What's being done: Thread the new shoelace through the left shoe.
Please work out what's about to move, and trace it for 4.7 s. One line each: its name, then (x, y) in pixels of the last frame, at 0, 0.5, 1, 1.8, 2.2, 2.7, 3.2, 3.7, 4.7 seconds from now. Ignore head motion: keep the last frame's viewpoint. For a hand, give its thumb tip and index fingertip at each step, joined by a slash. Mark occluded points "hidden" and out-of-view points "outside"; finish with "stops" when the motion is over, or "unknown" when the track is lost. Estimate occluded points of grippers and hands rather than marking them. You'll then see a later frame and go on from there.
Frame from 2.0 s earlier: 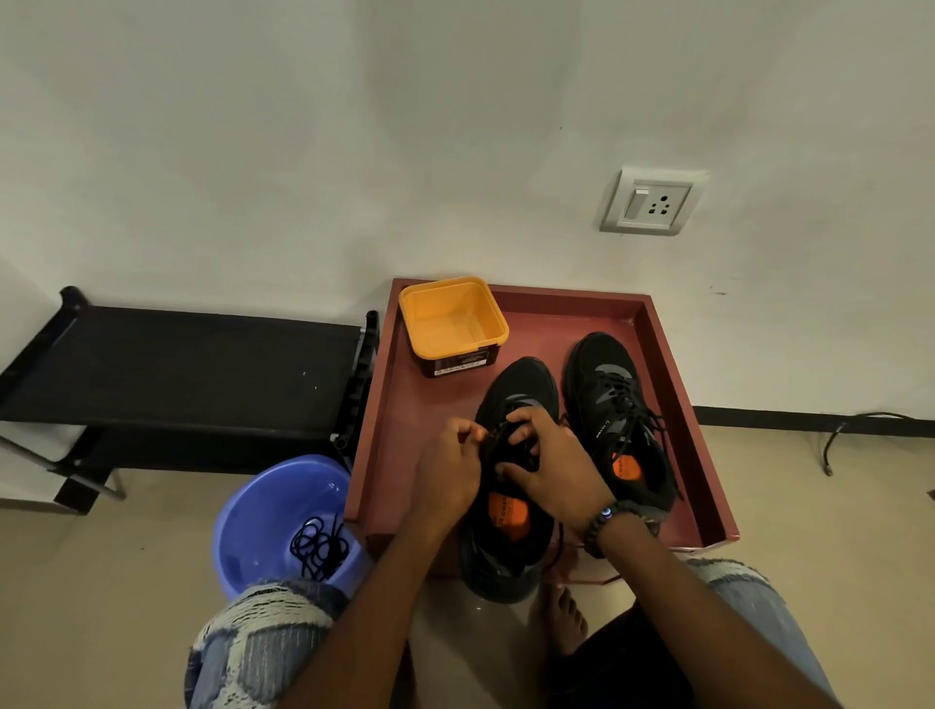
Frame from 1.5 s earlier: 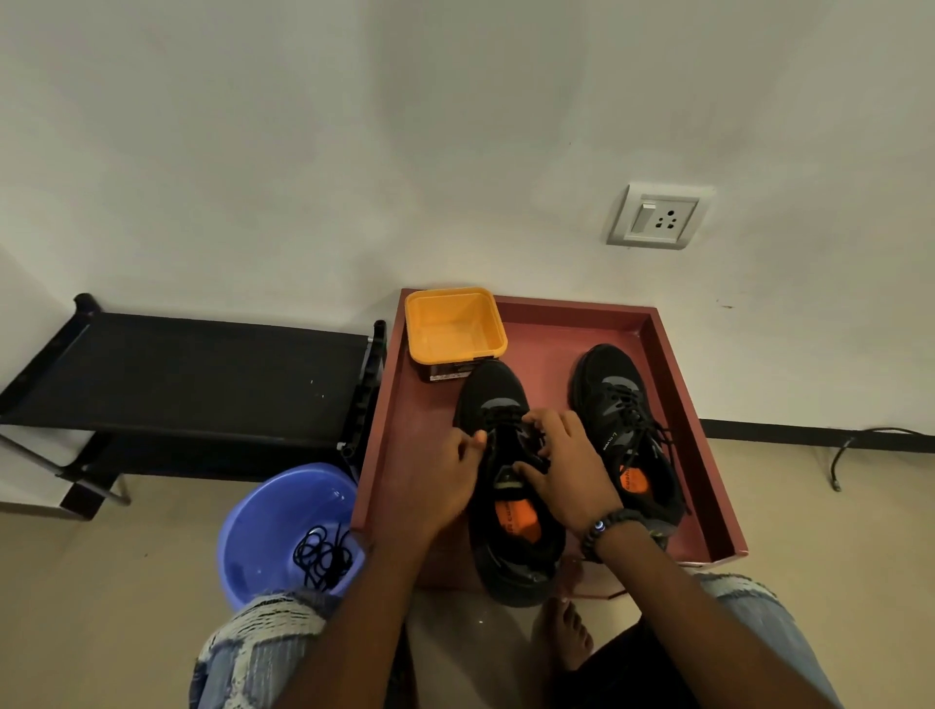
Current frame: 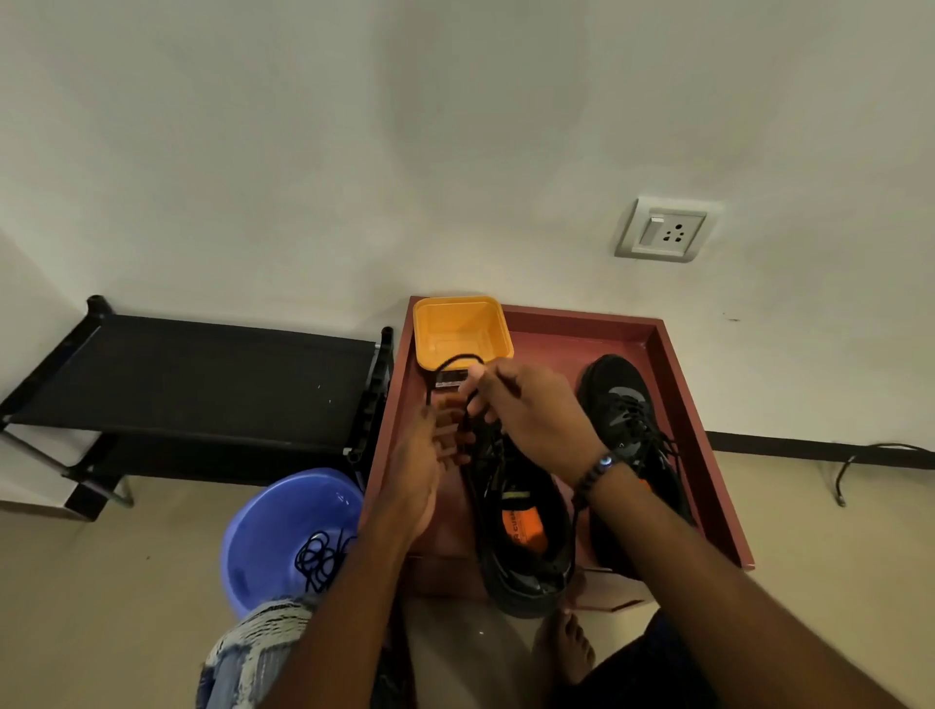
black sneaker with orange insole: (511, 490) (515, 488) (464, 495) (459, 497) (464, 500) (465, 498) (466, 498) (482, 492) (493, 487)
black shoelace: (465, 365) (523, 374) (515, 417) (491, 418) (495, 426) (492, 439) (489, 440) (501, 427) (485, 430)
left hand: (437, 395)/(473, 401) (479, 425)/(491, 445) (466, 417)/(468, 430) (401, 433)/(400, 426) (465, 465)/(467, 447) (471, 473)/(470, 453) (472, 471)/(471, 450) (494, 458)/(494, 445) (498, 475)/(491, 464)
right hand: (475, 365)/(466, 394) (563, 321)/(545, 329) (576, 423)/(565, 411) (521, 420)/(508, 445) (512, 453)/(502, 449) (497, 463)/(503, 461) (494, 461)/(487, 460) (518, 451)/(513, 447) (516, 454)/(523, 455)

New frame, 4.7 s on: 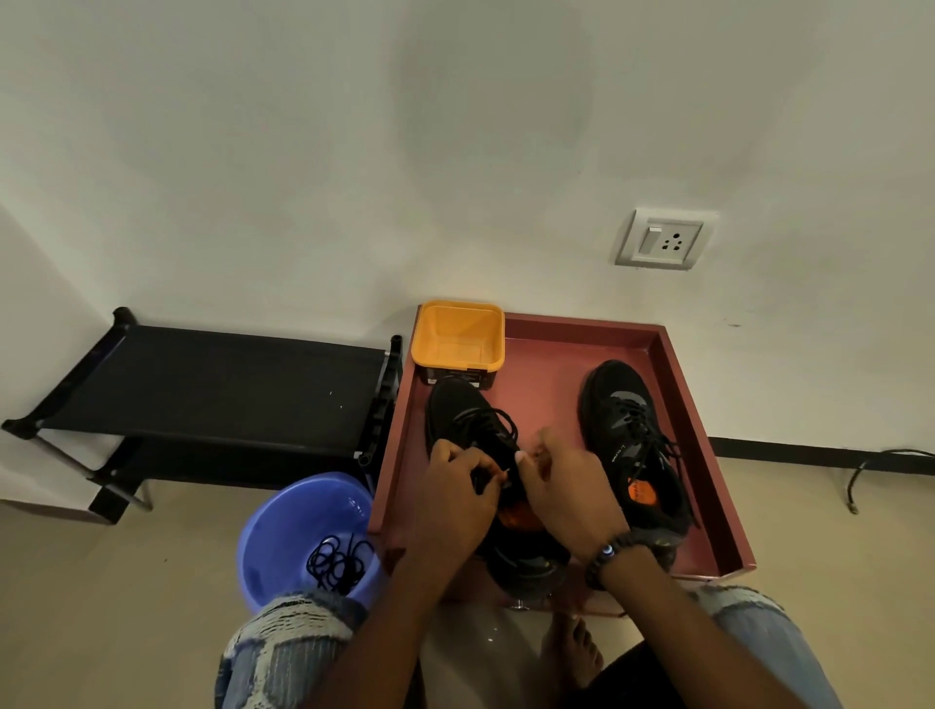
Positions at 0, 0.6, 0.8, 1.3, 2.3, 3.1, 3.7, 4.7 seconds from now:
left hand: (501, 475)/(495, 464) (492, 477)/(470, 454) (489, 474)/(465, 457) (479, 474)/(456, 458) (477, 475)/(458, 462) (473, 476)/(454, 465) (477, 473)/(456, 464) (485, 471)/(465, 458)
right hand: (518, 454)/(526, 455) (507, 464)/(506, 466) (504, 463)/(506, 464) (481, 460)/(484, 458) (484, 470)/(484, 474) (489, 464)/(490, 458) (487, 460)/(495, 463) (492, 465)/(501, 464)

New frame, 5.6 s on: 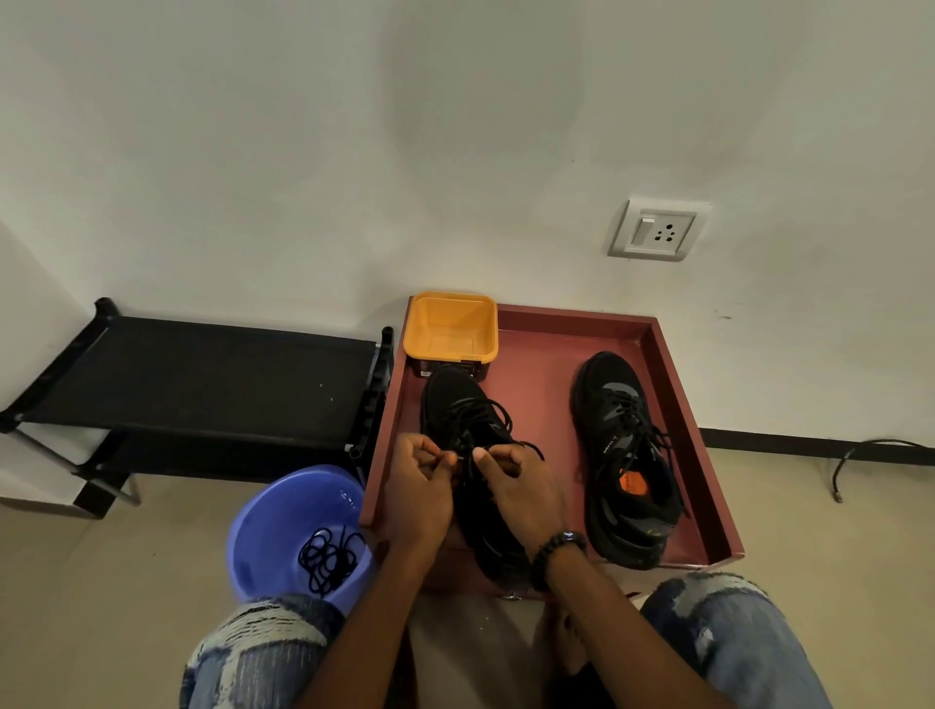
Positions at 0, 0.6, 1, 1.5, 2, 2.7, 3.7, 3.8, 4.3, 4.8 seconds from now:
black sneaker with orange insole: (476, 478) (479, 478) (489, 477) (497, 483) (494, 482) (493, 482) (501, 480) stops
black shoelace: (476, 430) (472, 433) (484, 432) (494, 434) (494, 437) (485, 444) (490, 443) (489, 434) (495, 440) (504, 430)
left hand: (447, 453)/(437, 444) (397, 455)/(403, 437) (452, 446)/(450, 468) (476, 460)/(460, 421) (466, 454)/(459, 474) (492, 470)/(471, 452) (500, 471)/(480, 449) (493, 468)/(476, 441) (502, 469)/(487, 446) (499, 465)/(479, 440)
right hand: (477, 449)/(479, 457) (497, 446)/(492, 463) (524, 456)/(528, 439) (528, 461)/(523, 454) (547, 447)/(543, 456) (478, 424)/(481, 426) (487, 432)/(493, 438) (490, 418)/(492, 425) (487, 448)/(480, 435) (512, 450)/(517, 404)

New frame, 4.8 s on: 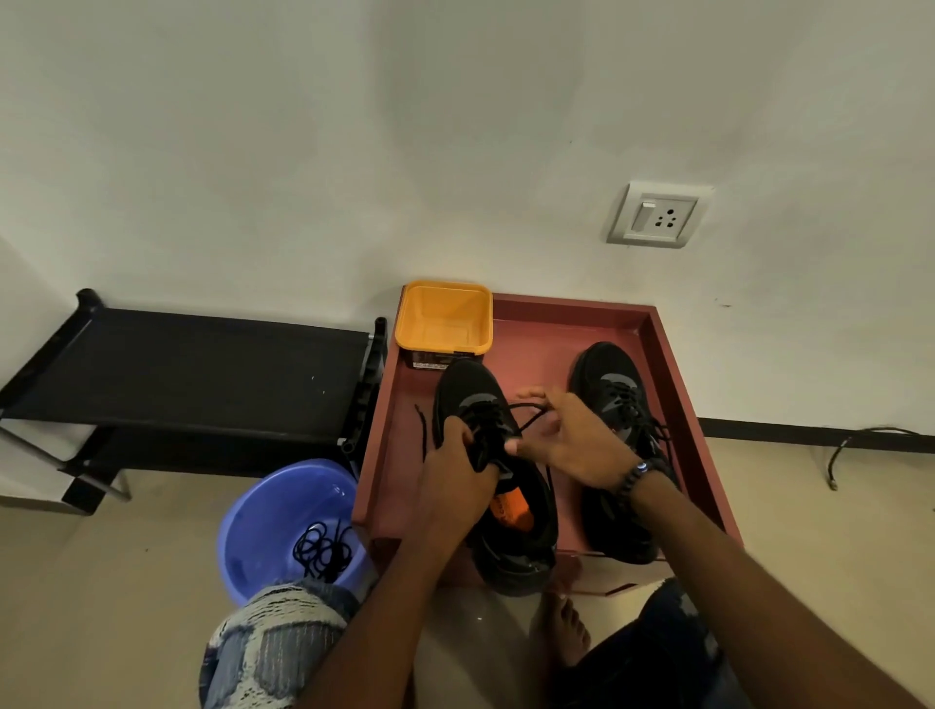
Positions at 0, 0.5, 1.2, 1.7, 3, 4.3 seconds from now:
black shoelace: (500, 424) (483, 441) (492, 436) (494, 436) (503, 434) (487, 444)
left hand: (495, 459)/(475, 434) (391, 450)/(388, 458) (463, 454)/(445, 443) (483, 462)/(461, 406) (478, 476)/(483, 419) (469, 474)/(458, 469)
right hand: (508, 444)/(514, 397) (512, 463)/(520, 431) (539, 441)/(533, 437) (528, 454)/(515, 415) (526, 442)/(519, 439) (500, 483)/(492, 421)

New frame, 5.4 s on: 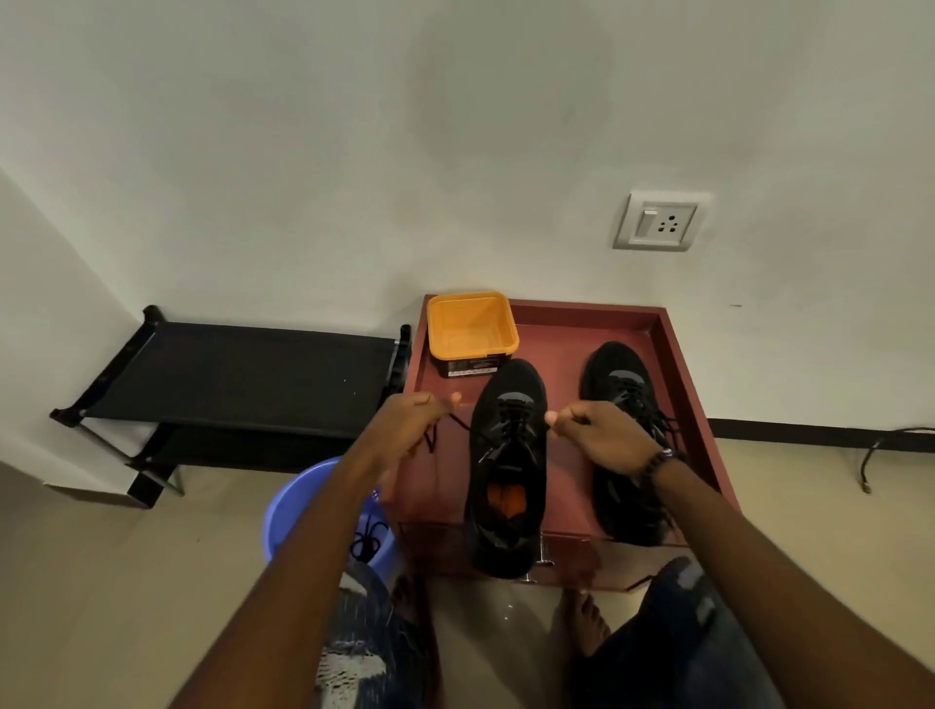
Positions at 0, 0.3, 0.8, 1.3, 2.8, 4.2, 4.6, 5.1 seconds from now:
black sneaker with orange insole: (507, 465) (513, 465) (503, 473) (529, 469) (525, 470) (522, 471) (516, 472) (514, 470)
black shoelace: (507, 428) (518, 418) (508, 436) (529, 436) (525, 435) (522, 434) (517, 439) (514, 431)
left hand: (457, 392)/(446, 425) (482, 371)/(501, 385) (416, 417)/(424, 430) (448, 419)/(438, 426) (499, 459)/(503, 414) (422, 433)/(414, 458) (414, 449)/(413, 471) (512, 420)/(501, 438)
right hand: (547, 415)/(559, 447) (570, 381)/(555, 405) (592, 421)/(591, 427) (581, 406)/(591, 422) (550, 455)/(547, 417) (592, 428)/(606, 456) (582, 441)/(599, 464) (515, 418)/(541, 406)

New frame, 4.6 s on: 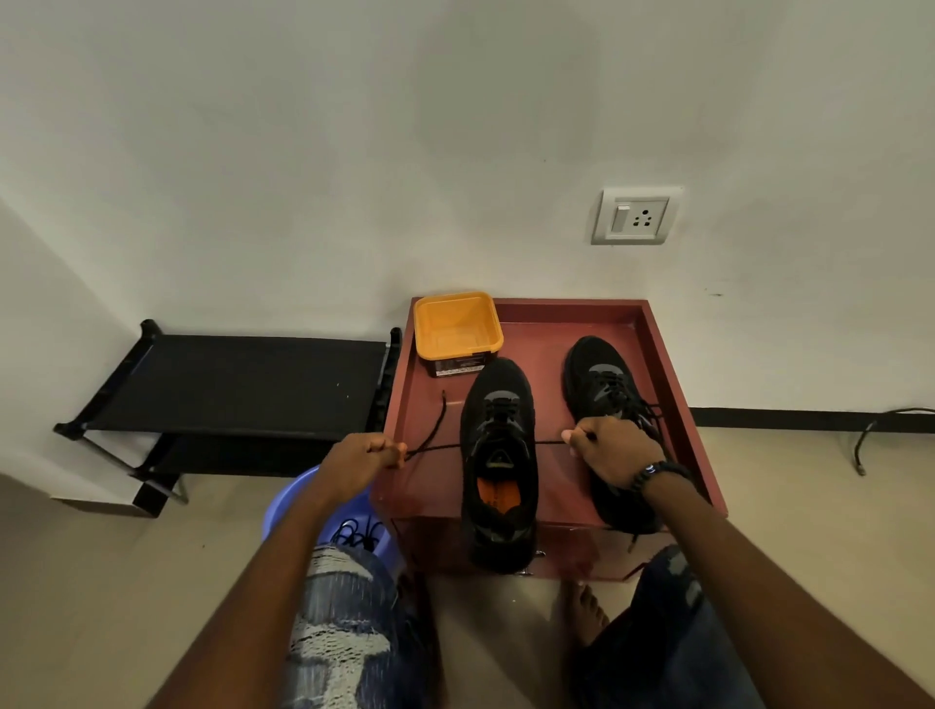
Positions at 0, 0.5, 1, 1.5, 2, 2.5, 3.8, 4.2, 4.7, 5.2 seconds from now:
left hand: (401, 446)/(400, 467) (496, 415)/(484, 432) (497, 417)/(482, 420) (488, 431)/(487, 415) (472, 452)/(474, 420) (486, 463)/(474, 425) (485, 461)/(471, 424) (491, 448)/(478, 412) (469, 437)/(472, 398) (491, 465)/(467, 443)
right hand: (563, 432)/(579, 453) (499, 412)/(525, 400) (503, 419)/(515, 419) (514, 419)/(523, 408) (526, 448)/(515, 414) (509, 478)/(506, 442) (490, 419)/(497, 425) (499, 461)/(499, 408) (526, 437)/(508, 408) (514, 454)/(524, 428)

